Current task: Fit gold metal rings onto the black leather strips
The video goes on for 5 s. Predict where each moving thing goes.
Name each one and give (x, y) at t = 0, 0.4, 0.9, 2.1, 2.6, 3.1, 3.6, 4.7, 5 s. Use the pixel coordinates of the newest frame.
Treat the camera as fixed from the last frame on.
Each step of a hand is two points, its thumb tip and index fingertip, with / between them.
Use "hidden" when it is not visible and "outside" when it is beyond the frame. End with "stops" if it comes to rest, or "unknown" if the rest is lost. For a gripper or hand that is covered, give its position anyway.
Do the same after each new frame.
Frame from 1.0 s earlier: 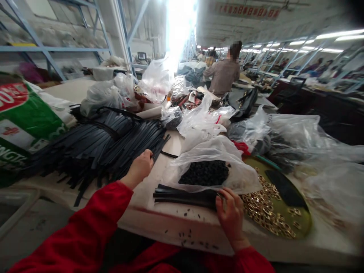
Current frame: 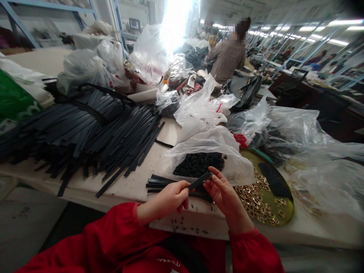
black leather strip: (171, 201) (170, 212) (169, 222) (180, 205) (186, 215) (182, 232) (178, 219) (172, 213) (175, 218)
gold metal ring: hidden hidden hidden hidden hidden hidden (206, 214) (215, 204) (216, 208)
small black loop: (210, 176) (210, 184) (211, 194) (216, 195) hidden hidden hidden hidden hidden
left hand: (189, 192)/(194, 195) (188, 204)/(192, 207) (192, 205)/(194, 209) (200, 202)/(198, 208) (206, 208)/(205, 213) (203, 224)/(202, 228) (207, 211)/(202, 215) (194, 213)/(191, 220) (197, 219)/(191, 227)
right hand: (212, 176)/(211, 171) (213, 182)/(211, 179) (214, 194)/(214, 194) (218, 203)/(220, 191) (234, 190)/(230, 188) (233, 191)/(231, 190) (210, 215)/(210, 214) (216, 210)/(217, 201) (220, 213)/(220, 206)

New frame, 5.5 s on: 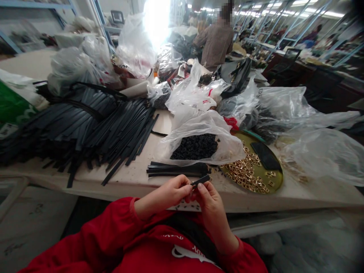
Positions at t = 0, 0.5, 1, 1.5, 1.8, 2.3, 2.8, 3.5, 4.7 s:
black leather strip: (175, 195) (175, 195) (172, 195) (170, 174) (169, 170) (169, 188) (168, 191) (167, 190) (173, 188)
small black loop: hidden hidden hidden hidden (198, 155) (197, 171) (195, 177) (192, 181) (193, 180)
left hand: (193, 187)/(191, 192) (191, 190)/(189, 193) (192, 194)/(188, 194) (186, 167)/(186, 170) (187, 159)/(186, 164) (190, 177)/(190, 183) (188, 181)/(188, 188) (186, 183)/(188, 188) (192, 181)/(195, 176)
right hand: (198, 185)/(195, 189) (195, 191)/(196, 191) (195, 200)/(192, 199) (197, 153)/(197, 152) (197, 155)/(199, 155) (199, 173)/(199, 168) (200, 176)/(194, 171) (196, 182)/(190, 175) (199, 182)/(191, 177)

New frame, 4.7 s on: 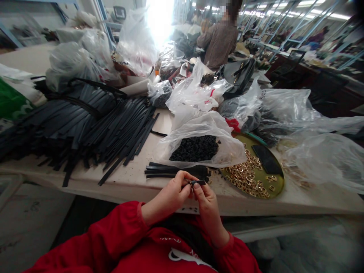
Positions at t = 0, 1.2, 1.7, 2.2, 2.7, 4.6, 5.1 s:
black leather strip: (172, 191) (172, 200) (173, 202) (170, 210) (170, 187) hidden hidden
left hand: (192, 185)/(195, 180) (190, 201)/(200, 197) (193, 200)/(193, 203) (191, 208)/(187, 219) (196, 184)/(191, 188) (189, 216)/(192, 211) (145, 142)/(140, 142)
right hand: (198, 186)/(191, 181) (195, 194)/(194, 194) (194, 199)/(193, 198) (196, 206)/(192, 201) (202, 186)/(199, 182) unknown

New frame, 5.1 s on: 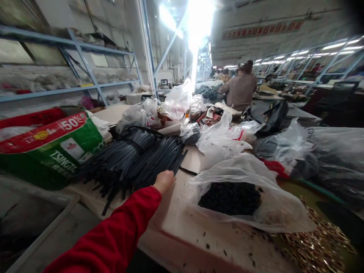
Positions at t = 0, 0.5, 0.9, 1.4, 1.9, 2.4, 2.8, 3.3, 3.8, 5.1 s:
black leather strip: (176, 170) (178, 168) (188, 231) (198, 269) (203, 248) (205, 254) (205, 263) (225, 246) outside outside
small black loop: hidden hidden hidden hidden hidden (243, 210) (246, 233) outside (252, 263) (242, 265)
left hand: (175, 178)/(171, 178) (180, 174)/(178, 174) (213, 250)/(215, 250) (224, 248)/(229, 255) (221, 228)/(226, 231) (223, 233)/(229, 237) (224, 241)/(232, 251) (188, 238)/(183, 245) (224, 258)/(233, 255) outside

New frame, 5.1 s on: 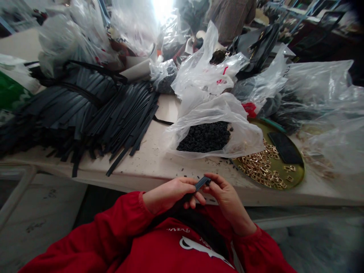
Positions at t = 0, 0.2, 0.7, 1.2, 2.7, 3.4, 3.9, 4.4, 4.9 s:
black leather strip: (175, 206) (174, 207) (176, 202) (177, 200) (175, 200) (173, 199) (176, 203) (177, 203) (188, 195)
small black loop: (208, 182) (208, 183) (209, 180) (208, 181) (204, 179) (203, 176) (203, 180) (203, 179) hidden
left hand: (198, 193)/(207, 191) (197, 194)/(206, 193) (199, 190)/(206, 194) (199, 187)/(199, 188) (198, 184)/(198, 179) (200, 183)/(204, 189) (203, 184)/(204, 194) (204, 183)/(205, 190) (202, 190)/(204, 196)

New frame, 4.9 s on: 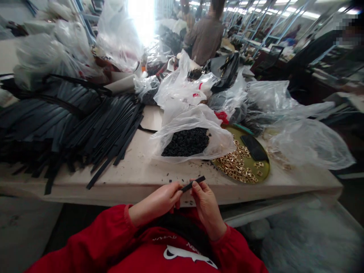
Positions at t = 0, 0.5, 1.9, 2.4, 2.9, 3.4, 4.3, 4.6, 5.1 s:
black leather strip: (171, 197) (170, 190) (173, 195) (176, 184) (170, 181) (165, 189) (167, 193) (161, 196) (166, 195)
gold metal ring: hidden hidden hidden (219, 159) (192, 173) (187, 180) (185, 184) (195, 176) (183, 185)
left hand: (184, 191)/(187, 196) (184, 179)/(183, 189) (187, 189)/(186, 196) (190, 176)/(188, 185) (190, 176)/(190, 178) (183, 180)/(183, 183) (185, 184)/(183, 189) (179, 188)/(176, 196) (184, 189)/(184, 193)
right hand: (190, 185)/(188, 182) (219, 163)/(216, 162) (212, 154)/(215, 155) (221, 157)/(218, 157) (191, 180)/(187, 167) (185, 185)/(185, 175) (188, 184)/(188, 184) (197, 176)/(199, 173) (186, 184)/(186, 185)

